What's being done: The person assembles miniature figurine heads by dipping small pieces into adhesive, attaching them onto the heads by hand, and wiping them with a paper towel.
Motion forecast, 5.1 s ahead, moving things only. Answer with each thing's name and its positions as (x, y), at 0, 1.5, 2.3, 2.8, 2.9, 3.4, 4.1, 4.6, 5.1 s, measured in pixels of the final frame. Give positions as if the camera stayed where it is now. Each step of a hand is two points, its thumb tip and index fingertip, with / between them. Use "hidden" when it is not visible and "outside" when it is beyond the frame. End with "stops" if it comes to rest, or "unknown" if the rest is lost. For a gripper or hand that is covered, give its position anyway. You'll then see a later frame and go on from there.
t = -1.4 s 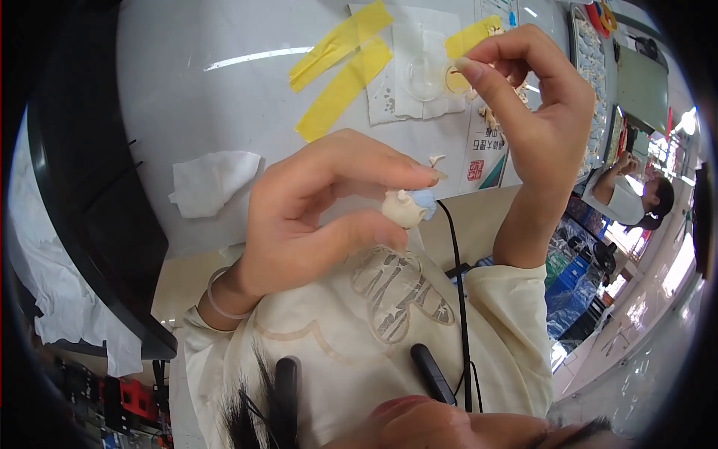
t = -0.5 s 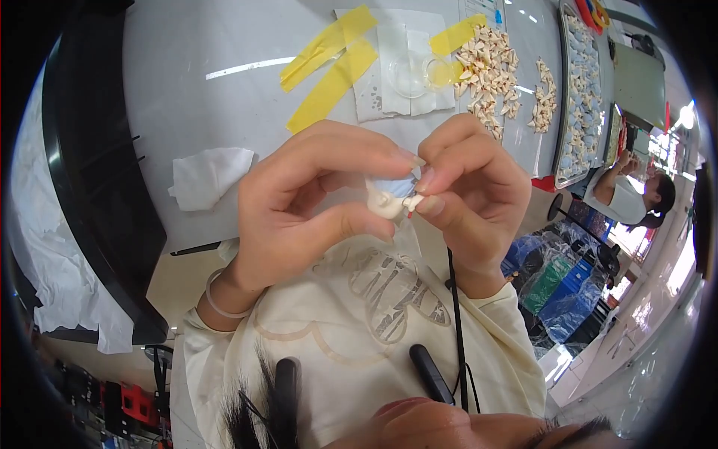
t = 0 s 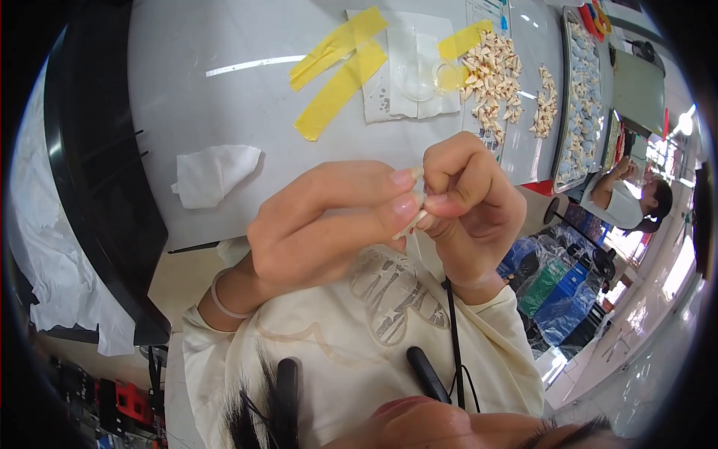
blue and cream figurine head: (413, 202) (378, 191) (287, 285) (246, 333) (242, 326) (281, 296) (324, 264) (312, 271) (263, 281)
small cream figurine ear piece: (413, 221) (395, 195) (288, 292) (241, 334) (240, 326) (275, 295) hidden hidden (264, 281)
crumpled white paper towel: (214, 175) (214, 175) (214, 175) (237, 209) (264, 200) (287, 310) (343, 247) (334, 243) (327, 242)
left hand: (388, 220)/(410, 200) (371, 226)/(382, 152) (271, 314)/(288, 255) (237, 368)/(255, 285) (231, 361)/(246, 275) (293, 304)/(281, 271) (321, 278)/(315, 272) (323, 290)/(308, 241) (276, 302)/(249, 254)
right hand: (406, 211)/(451, 210) (465, 181)/(458, 197) (369, 207)/(354, 193) (284, 228)/(254, 204) (304, 225)/(280, 208) (315, 294)/(293, 316) (370, 239)/(341, 240) (365, 246)/(339, 250) (349, 258)/(313, 266)

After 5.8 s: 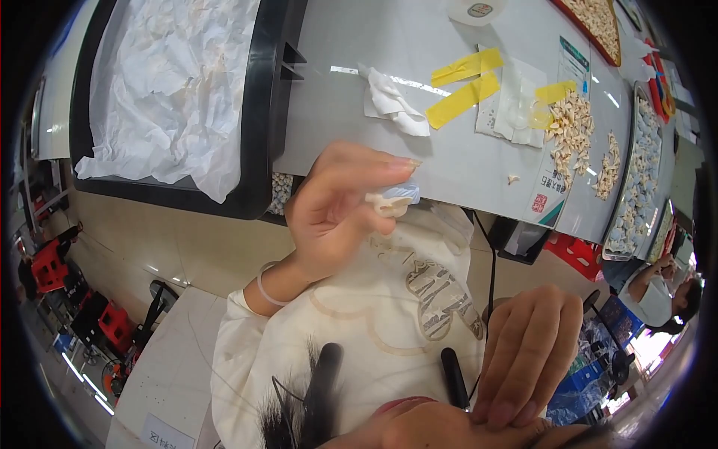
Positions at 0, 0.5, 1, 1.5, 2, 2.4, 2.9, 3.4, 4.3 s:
blue and cream figurine head: (394, 201) (413, 201) (601, 209) (639, 212) hidden hidden hidden hidden hidden
small cream figurine ear piece: (513, 178) (513, 178) (513, 178) (513, 178) (513, 178) (512, 183) (561, 187) (578, 177) (577, 181)
left hand: (391, 220)/(396, 177) (408, 245)/(408, 176) (484, 244)/(479, 167) (491, 224)/(515, 216) (143, 349)/(130, 327) (64, 224)/(26, 226) unknown
right hand: (531, 401)/(523, 412) (561, 392)/(564, 396) (498, 247)/(511, 226) (638, 209)/(642, 202) (553, 200)/(560, 189) (528, 186)/(534, 182) (560, 200)/(569, 193) (578, 185)/(590, 180) (577, 184)/(585, 182)

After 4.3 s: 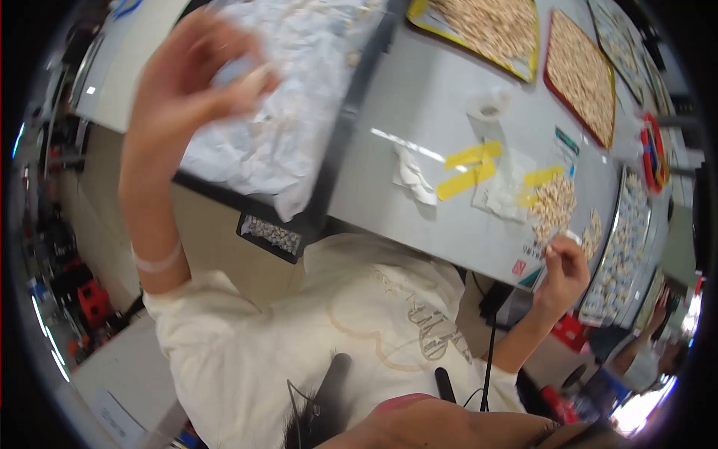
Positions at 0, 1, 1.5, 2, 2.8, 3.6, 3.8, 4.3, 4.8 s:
small cream figurine ear piece: (549, 247) (520, 194) (499, 246) (490, 249) (493, 256) (515, 263) (495, 259) (483, 263) (484, 259)
blue and cream figurine head: (258, 81) (475, 207) (486, 223) (482, 235) (483, 245) (485, 230) (484, 233) (480, 245) (478, 248)
left hand: (252, 96)/(236, 46) (481, 227)/(480, 201) (483, 242)/(489, 212) (475, 253)/(487, 221) (477, 254)/(489, 231) (479, 244)/(491, 218) (481, 251)/(490, 228) (474, 264)/(487, 231) (470, 269)/(483, 240)
right hand: (547, 249)/(554, 247) (528, 193)/(534, 190) (501, 243)/(511, 232) (491, 246)/(504, 237) (493, 252)/(507, 242) (513, 257)/(523, 249) (497, 256)/(509, 245) (490, 254)/(500, 241) (490, 256)/(494, 248)

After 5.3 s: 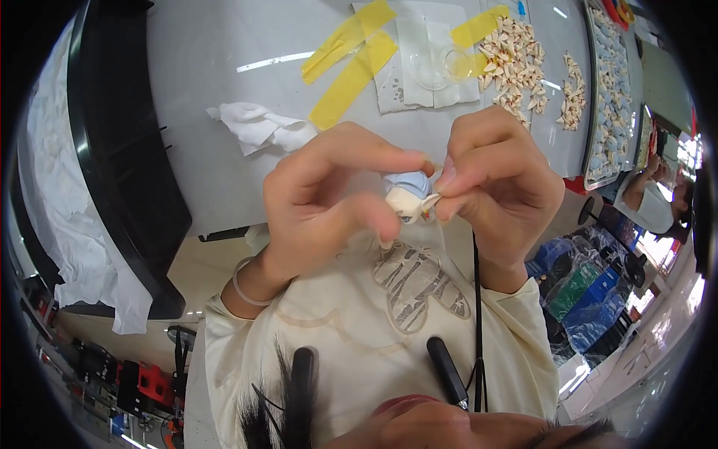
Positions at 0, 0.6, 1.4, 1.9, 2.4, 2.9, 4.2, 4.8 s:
small cream figurine ear piece: (429, 203) (431, 209) (425, 205) (425, 203) (430, 193) (407, 177) (425, 186) hidden
blue and cream figurine head: (407, 195) (417, 199) (411, 198) (412, 194) (415, 186) (391, 160) (408, 172) (399, 187)
small cream figurine ear piece: hidden hidden hidden hidden hidden hidden (598, 130) (552, 127)
left hand: (405, 232)/(406, 157) (404, 211)/(418, 166) (404, 215)/(408, 169) (399, 208)/(410, 166) (405, 201)/(416, 152) (389, 184)/(412, 134) (406, 194)/(404, 150) (386, 217)/(403, 146)
right hand: (425, 214)/(450, 176) (440, 196)/(455, 189) (436, 200)/(444, 190) (446, 201)/(450, 187) (445, 183)/(472, 165) (568, 94)/(572, 77) (597, 130)/(601, 122) (547, 133)/(554, 118)

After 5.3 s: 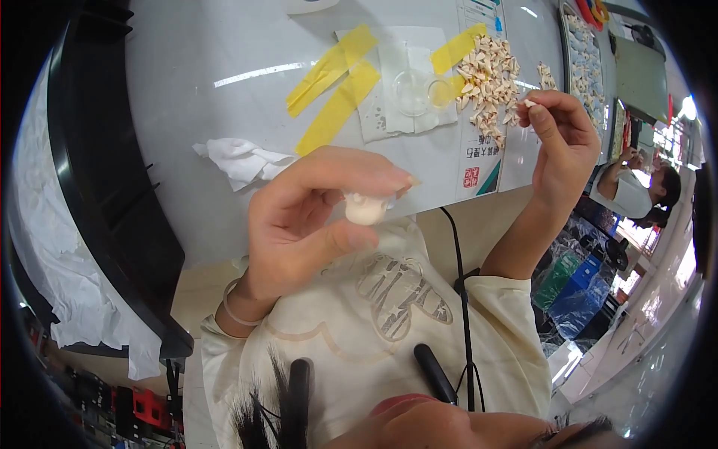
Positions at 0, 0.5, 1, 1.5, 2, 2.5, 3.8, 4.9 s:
small cream figurine ear piece: hidden hidden (362, 189) (363, 186) (362, 187) (366, 207) hidden hidden
blue and cream figurine head: (368, 207) (372, 199) (380, 202) (381, 199) (381, 202) (384, 216) (406, 225) (408, 223)
small cream figurine ear piece: (528, 104) (542, 113) hidden hidden hidden hidden hidden hidden
small cream figurine ear piece: hidden hidden hidden hidden (512, 113) (509, 130) (424, 226) hidden
left hand: (373, 249)/(379, 187) (378, 235)/(386, 180) (381, 231)/(388, 176) (382, 229)/(387, 172) (379, 232)/(387, 174) (384, 252)/(390, 192) (402, 248)/(406, 197) (410, 247)/(413, 195)
right hand: (533, 107)/(537, 95) (542, 120)/(548, 110) (517, 125)/(520, 117) (532, 122)/(535, 114) (524, 119)/(526, 110) (512, 133)/(519, 123) (427, 226)/(440, 212) (545, 121)/(552, 116)

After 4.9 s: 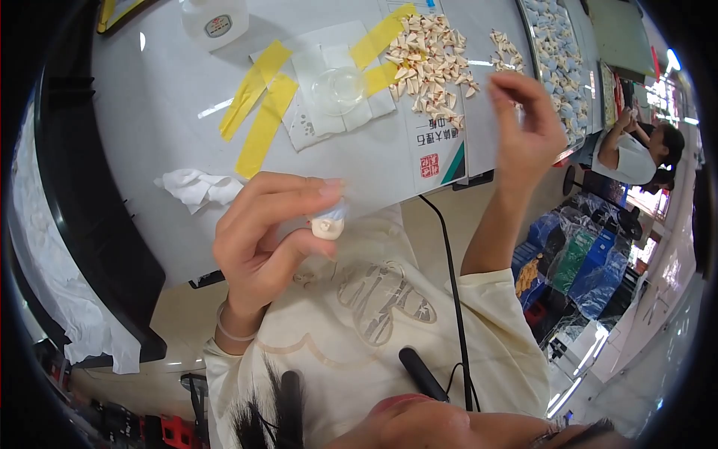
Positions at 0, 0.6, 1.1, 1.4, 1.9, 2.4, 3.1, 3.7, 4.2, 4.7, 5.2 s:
small cream figurine ear piece: hidden hidden hidden hidden (290, 226) (292, 229) (287, 220) (257, 206) hidden hidden hidden
blue and cream figurine head: (329, 221) (331, 218) (326, 226) (316, 233) (307, 237) (306, 242) (300, 233) (276, 214) (312, 222) (320, 247) (333, 262)
small cream figurine ear piece: hidden (513, 54) (481, 126) (447, 133) (461, 111) (398, 66) (344, 88) (352, 162) (328, 218) (339, 235) hidden
left hand: (339, 246)/(327, 193) (339, 245)/(328, 189) (329, 251)/(323, 198) (315, 261)/(315, 204) (303, 274)/(309, 209) (289, 285)/(310, 215) (296, 283)/(303, 210) (265, 249)/(279, 174) (315, 241)/(300, 195) (328, 260)/(312, 222) (328, 250)/(322, 234)
right hand: (498, 87)/(503, 78) (522, 59)/(525, 57) (478, 132)/(482, 111) (454, 139)/(453, 123) (456, 111)/(453, 97) (410, 61)/(408, 44) (362, 70)/(362, 60) (362, 148)/(364, 132) (335, 226)/(344, 199) (349, 223)/(350, 209) (356, 226)/(350, 220)

